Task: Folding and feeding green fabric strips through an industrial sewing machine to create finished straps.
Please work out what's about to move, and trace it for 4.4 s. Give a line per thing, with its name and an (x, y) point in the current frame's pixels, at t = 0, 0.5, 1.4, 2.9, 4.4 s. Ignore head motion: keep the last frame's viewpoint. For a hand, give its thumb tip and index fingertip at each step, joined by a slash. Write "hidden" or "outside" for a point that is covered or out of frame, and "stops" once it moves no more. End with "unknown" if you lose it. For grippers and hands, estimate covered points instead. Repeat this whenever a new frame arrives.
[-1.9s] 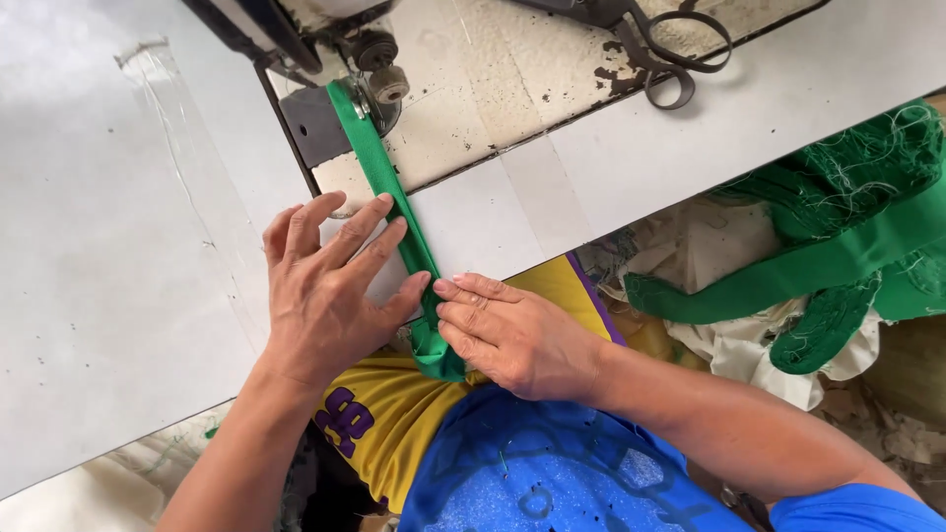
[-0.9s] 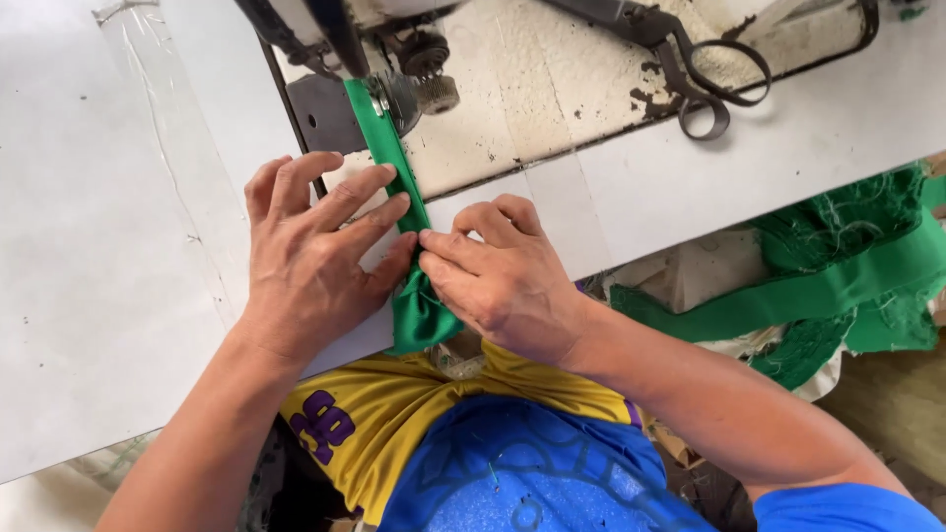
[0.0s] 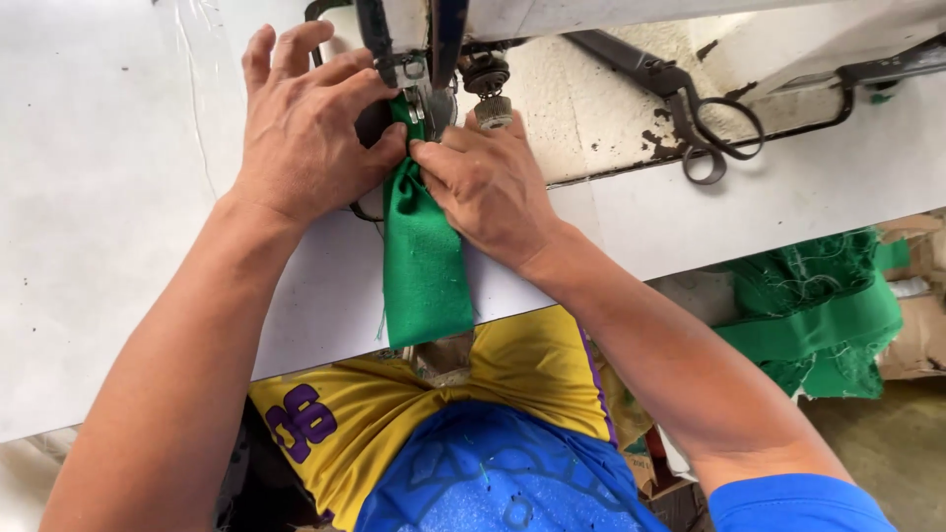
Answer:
green fabric strip: (417, 219) (418, 214) (438, 282) (456, 317) (446, 337)
left hand: (396, 131)/(387, 100) (392, 124)/(387, 82) (472, 476)/(466, 423) (480, 497)/(457, 517) (475, 525)/outside
right hand: (421, 161)/(435, 173) (422, 171)/(415, 136) (451, 447)/(438, 447) (491, 488)/(515, 502) (489, 525)/(500, 530)

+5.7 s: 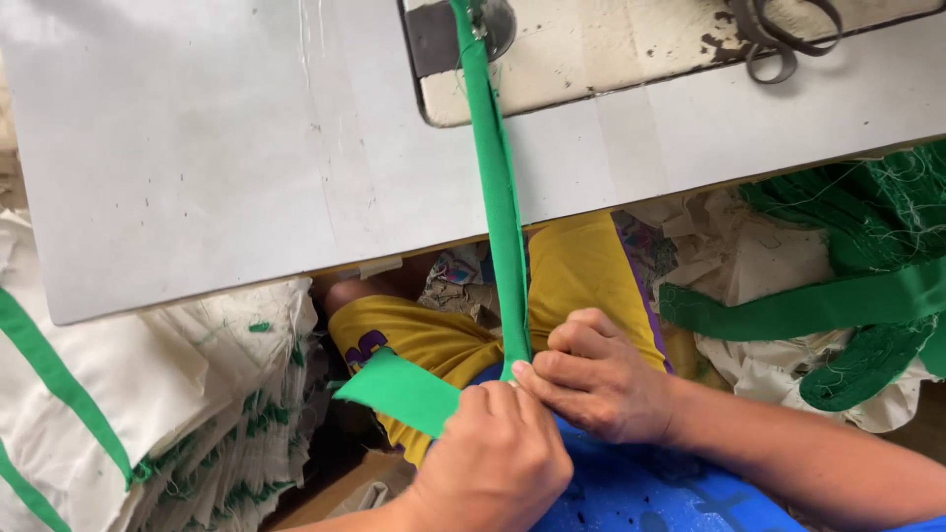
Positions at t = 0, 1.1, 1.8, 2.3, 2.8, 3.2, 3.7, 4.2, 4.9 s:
green fabric strip: (503, 229) (535, 238) (528, 244) (526, 254) (533, 267) (535, 263) (545, 249) (519, 201) (526, 213)
left hand: (533, 396)/(525, 368) (528, 197)/(505, 214) (518, 197)/(491, 223) (506, 210)/(490, 233) (521, 220)/(503, 242) (535, 206)/(515, 217) (557, 186)/(534, 211) (497, 105)/(479, 124) (510, 93)/(495, 112)
right hand: (532, 387)/(518, 366) (561, 365)/(546, 366) (566, 337)/(564, 347) (563, 351)/(568, 366) (566, 342)/(561, 351) (573, 349)/(564, 361) (567, 326)/(567, 344) (561, 330)/(563, 355) (552, 365)/(552, 385)

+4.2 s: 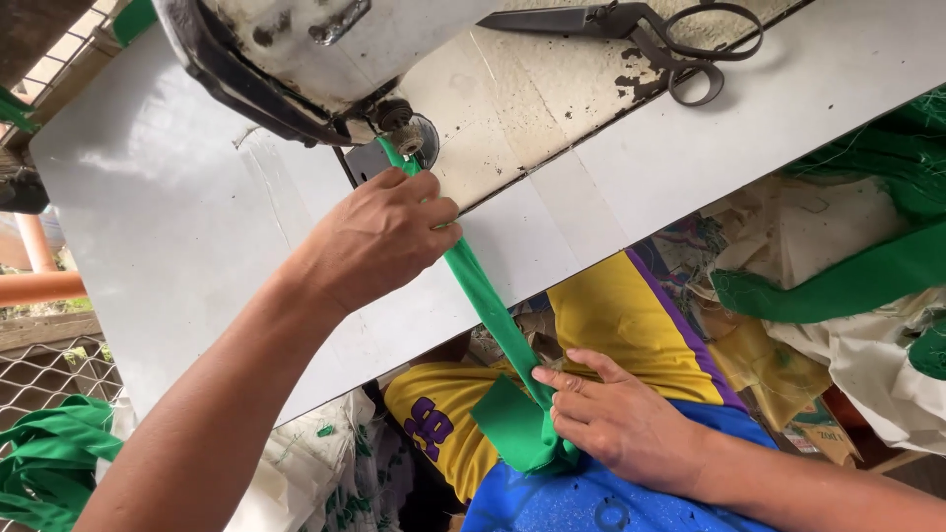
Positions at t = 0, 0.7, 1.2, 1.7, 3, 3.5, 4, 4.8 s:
green fabric strip: (485, 300) (488, 317) (481, 315) (473, 313) (483, 317) (477, 315) (462, 296) (461, 284)
left hand: (436, 223)/(425, 247) (441, 215)/(432, 237) (435, 223)/(443, 222) (430, 213)/(419, 204) (449, 210)/(438, 195) (471, 278)/(450, 241) (450, 240)/(434, 204) (461, 247)/(436, 211)
right hand: (562, 409)/(574, 430) (551, 458)/(563, 470) (551, 446)/(549, 459) (537, 453)/(535, 461) (545, 443)/(543, 449) (538, 459)/(531, 447) (512, 411)/(503, 402) (503, 371)/(493, 365)

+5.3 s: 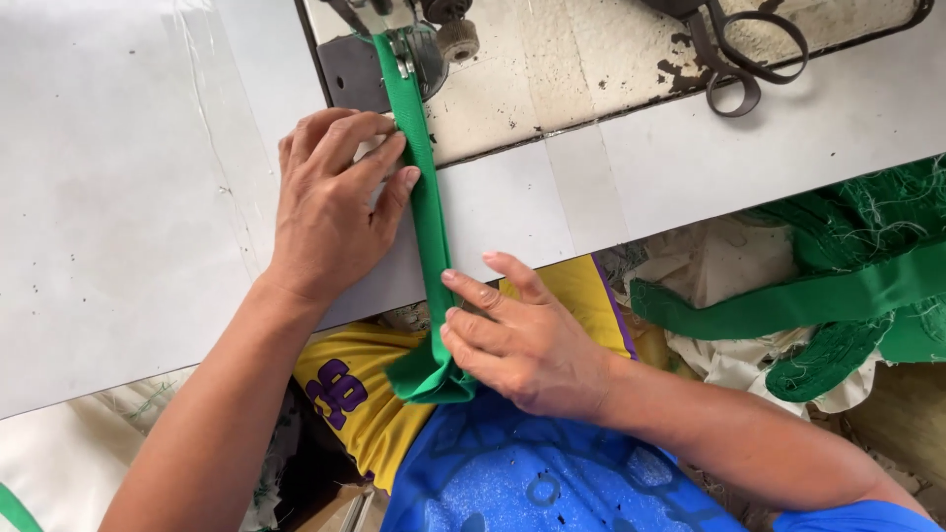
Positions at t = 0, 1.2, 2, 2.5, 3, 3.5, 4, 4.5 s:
green fabric strip: (430, 236) (430, 228) (435, 207) (430, 217) (430, 208) (420, 182) (429, 180) (418, 170)
left hand: (410, 164)/(402, 144) (431, 214)/(423, 177) (404, 125)/(423, 118) (412, 141)/(416, 115) (425, 169)/(420, 143) (411, 123)/(407, 95) (432, 189)/(424, 168) (421, 155)/(418, 150)
right hand: (458, 336)/(450, 339) (454, 344)/(438, 336) (471, 299)/(460, 302) (460, 310)/(447, 295) (461, 305)/(450, 292) (446, 244)/(436, 240) (448, 245)/(435, 233) (439, 194)/(425, 188)

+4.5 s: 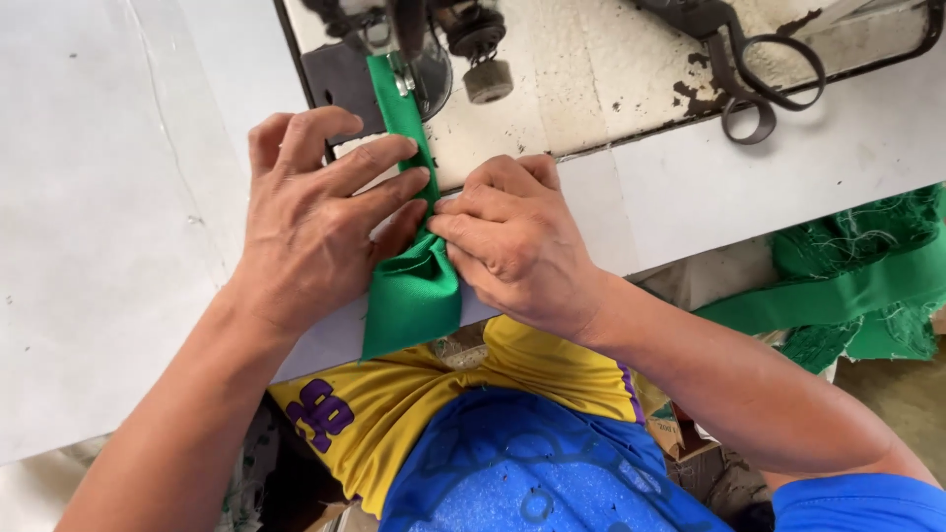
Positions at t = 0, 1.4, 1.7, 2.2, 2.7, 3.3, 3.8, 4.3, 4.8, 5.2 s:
green fabric strip: (423, 204) (398, 214) (420, 214) (446, 226) (452, 220) (444, 220) (442, 230) (436, 215) (423, 230) (420, 216)
left hand: (425, 185)/(420, 178) (284, 208)/(287, 181) (353, 379)/(312, 334) (477, 370)/(479, 389) (505, 385)/(507, 387) (449, 393)/(459, 386) (465, 403)/(465, 439) (462, 400)/(466, 399) (462, 426)/(456, 449) (457, 431)/(457, 430)
right hand: (444, 226)/(429, 221) (480, 382)/(487, 392) (423, 358)/(400, 328) (539, 358)/(509, 361) (518, 366)/(511, 366) (504, 374)/(516, 378) (501, 385)/(519, 409) (497, 395)/(521, 415) (476, 424)/(498, 434) (472, 430)/(482, 433)

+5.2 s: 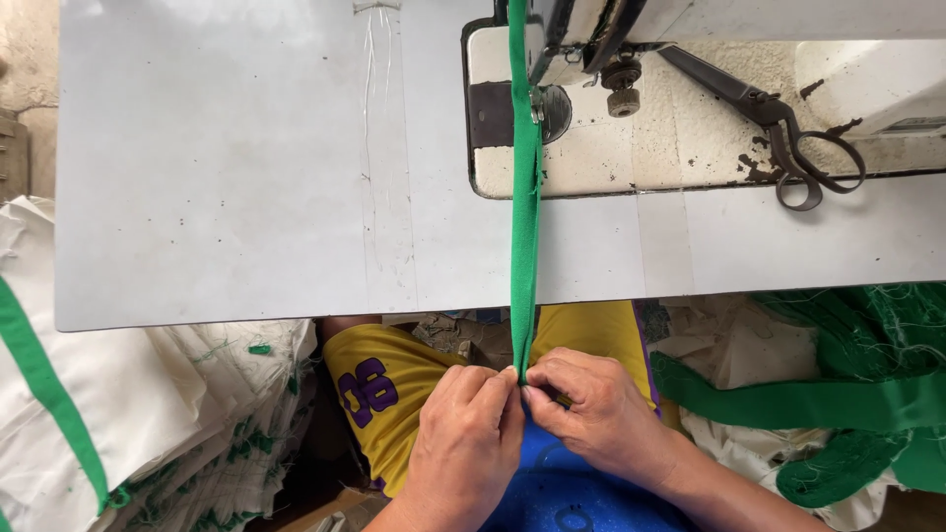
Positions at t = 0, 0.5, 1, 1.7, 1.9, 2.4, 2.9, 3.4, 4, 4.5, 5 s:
green fabric strip: (525, 207) (522, 208) (532, 207) (544, 237) (545, 231) (544, 234) (545, 216) (537, 230) (534, 232) (532, 232) (526, 235)
left hand: (516, 383)/(515, 384) (508, 399)/(506, 368) (521, 379)/(511, 375) (516, 322)/(509, 335) (548, 265)/(518, 283) (546, 257)/(522, 277) (563, 257)/(532, 276) (535, 256)/(517, 278) (524, 257)/(522, 273) (534, 258)/(528, 276) (532, 275)/(530, 281)
right hand: (527, 389)/(533, 395) (514, 392)/(504, 393) (535, 378)/(530, 357) (556, 372)/(548, 365) (560, 373)/(553, 367) (555, 369)/(550, 353) (574, 369)/(560, 367) (573, 366)/(560, 363) (567, 369)/(555, 357) (555, 364)/(551, 360) (547, 377)/(536, 368)

